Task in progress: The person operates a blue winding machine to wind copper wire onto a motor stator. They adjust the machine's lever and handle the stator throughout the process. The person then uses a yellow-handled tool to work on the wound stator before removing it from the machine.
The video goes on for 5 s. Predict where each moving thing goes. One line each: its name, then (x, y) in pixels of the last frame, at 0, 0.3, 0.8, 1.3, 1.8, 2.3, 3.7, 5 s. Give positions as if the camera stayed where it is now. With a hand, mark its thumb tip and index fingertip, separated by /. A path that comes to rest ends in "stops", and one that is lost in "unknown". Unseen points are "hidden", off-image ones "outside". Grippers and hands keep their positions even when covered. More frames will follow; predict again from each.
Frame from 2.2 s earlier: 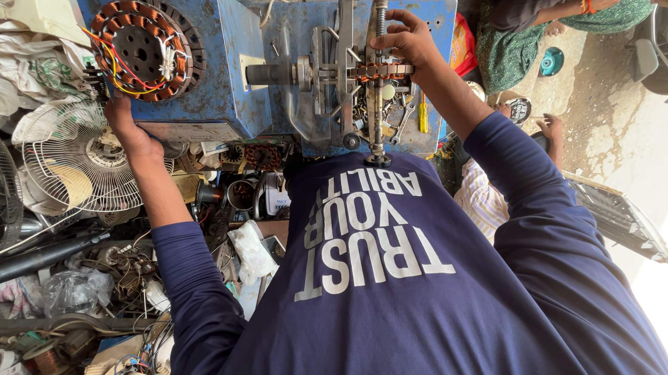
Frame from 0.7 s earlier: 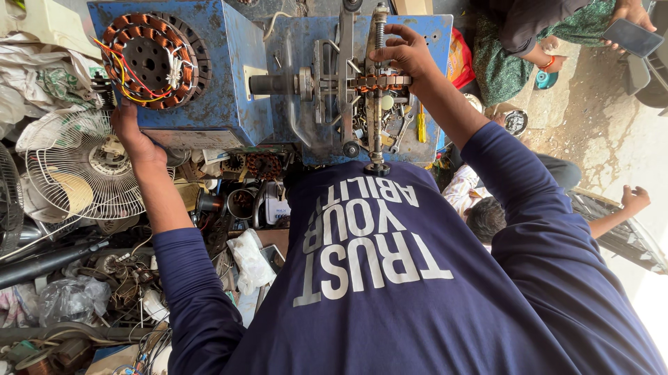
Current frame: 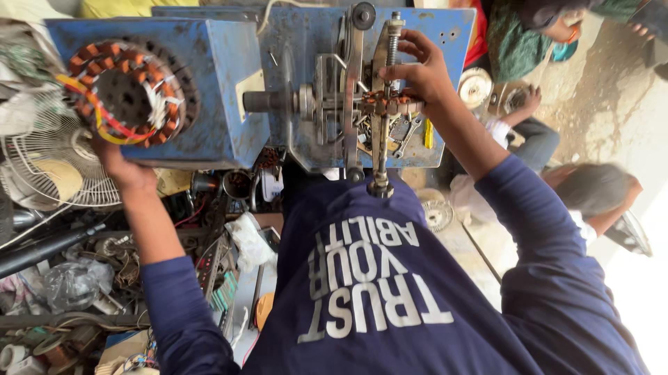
copper-wound motor stator: (388, 102) (389, 101) (391, 105) (388, 86) stops
left hand: (109, 131)/(100, 99) (99, 124)/(99, 94) (120, 125)/(112, 99) stops
right hand: (385, 76)/(394, 39) (383, 67)/(393, 29) (384, 75)/(392, 37) (384, 62)/(391, 27) (382, 63)/(388, 27) stops

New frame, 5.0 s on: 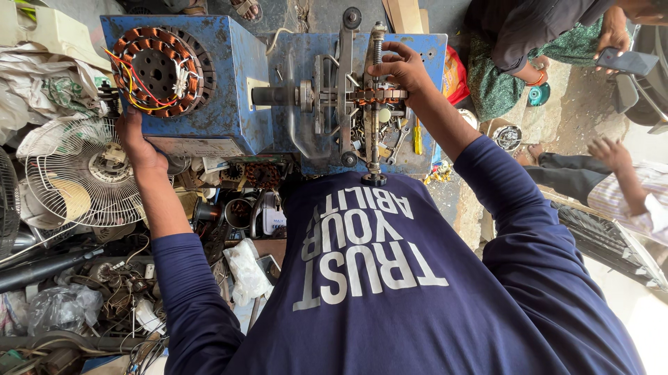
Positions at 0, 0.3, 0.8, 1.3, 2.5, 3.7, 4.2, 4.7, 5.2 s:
left hand: (131, 111)/(139, 93) (131, 111)/(141, 95) (131, 111)/(140, 94) (132, 111)/(140, 94) (131, 113)/(140, 97) (133, 112)/(126, 100) (346, 113)/(341, 99) (404, 141)/(424, 118) (355, 66)/(362, 65)
right hand: (372, 73)/(379, 48) (371, 73)/(378, 48) (372, 73)/(378, 47) (372, 73)/(378, 48) (371, 74)/(378, 48) (394, 60)/(406, 48) (360, 101)/(388, 78) (370, 95)/(387, 74) (386, 93)/(396, 86)

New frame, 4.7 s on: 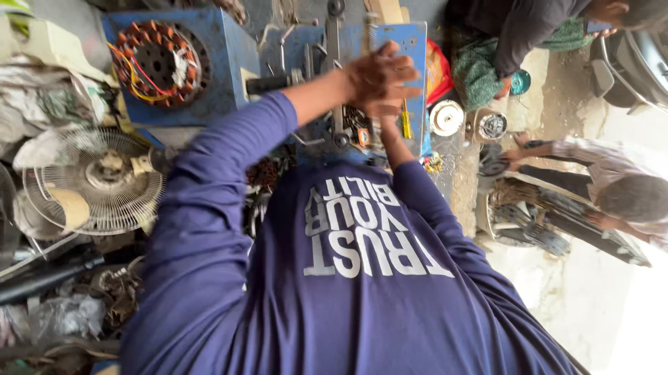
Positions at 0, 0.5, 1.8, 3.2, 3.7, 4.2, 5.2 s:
copper-wound motor stator: (379, 74) (386, 71) (388, 68) (369, 56) (355, 53) (362, 52) (371, 62)
left hand: (403, 116)/(421, 92) (353, 47)/(359, 47) (382, 46)/(373, 45) unknown
right hand: (366, 83)/(382, 62) (383, 74)/(392, 67) (384, 84)/(385, 86) (390, 33)/(386, 37) (357, 53)/(350, 49) (375, 20)/(364, 25) (358, 39)/(364, 21)

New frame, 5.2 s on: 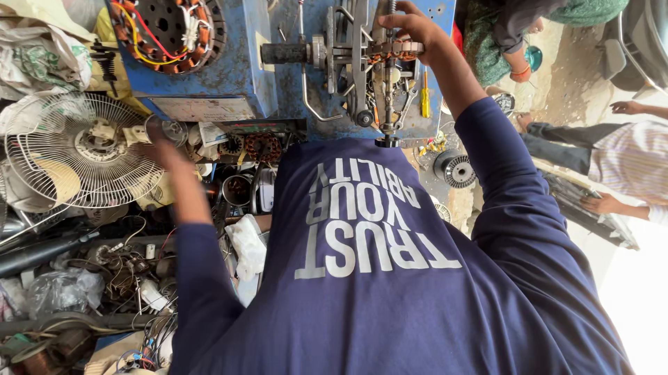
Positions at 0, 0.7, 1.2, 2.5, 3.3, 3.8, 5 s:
left hand: (159, 116)/(152, 124) (290, 122)/(284, 124) (308, 111)/(297, 112) (132, 73)/(138, 61) (121, 65)/(127, 53) (123, 62)/(131, 45) (123, 61)/(130, 45)
right hand: (384, 26)/(390, 5) (380, 27)/(380, 6) (380, 28)/(381, 24) (383, 29)/(384, 9) stops

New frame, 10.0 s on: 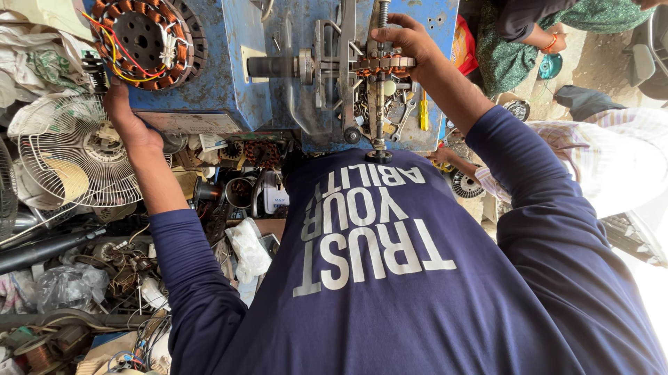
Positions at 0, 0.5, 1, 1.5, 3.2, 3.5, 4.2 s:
left hand: (118, 84)/(130, 71) (118, 85)/(128, 67) (117, 85)/(129, 68) (118, 85)/(125, 67) (131, 95)/(129, 81) (133, 94)/(132, 77) (136, 95)/(138, 85)

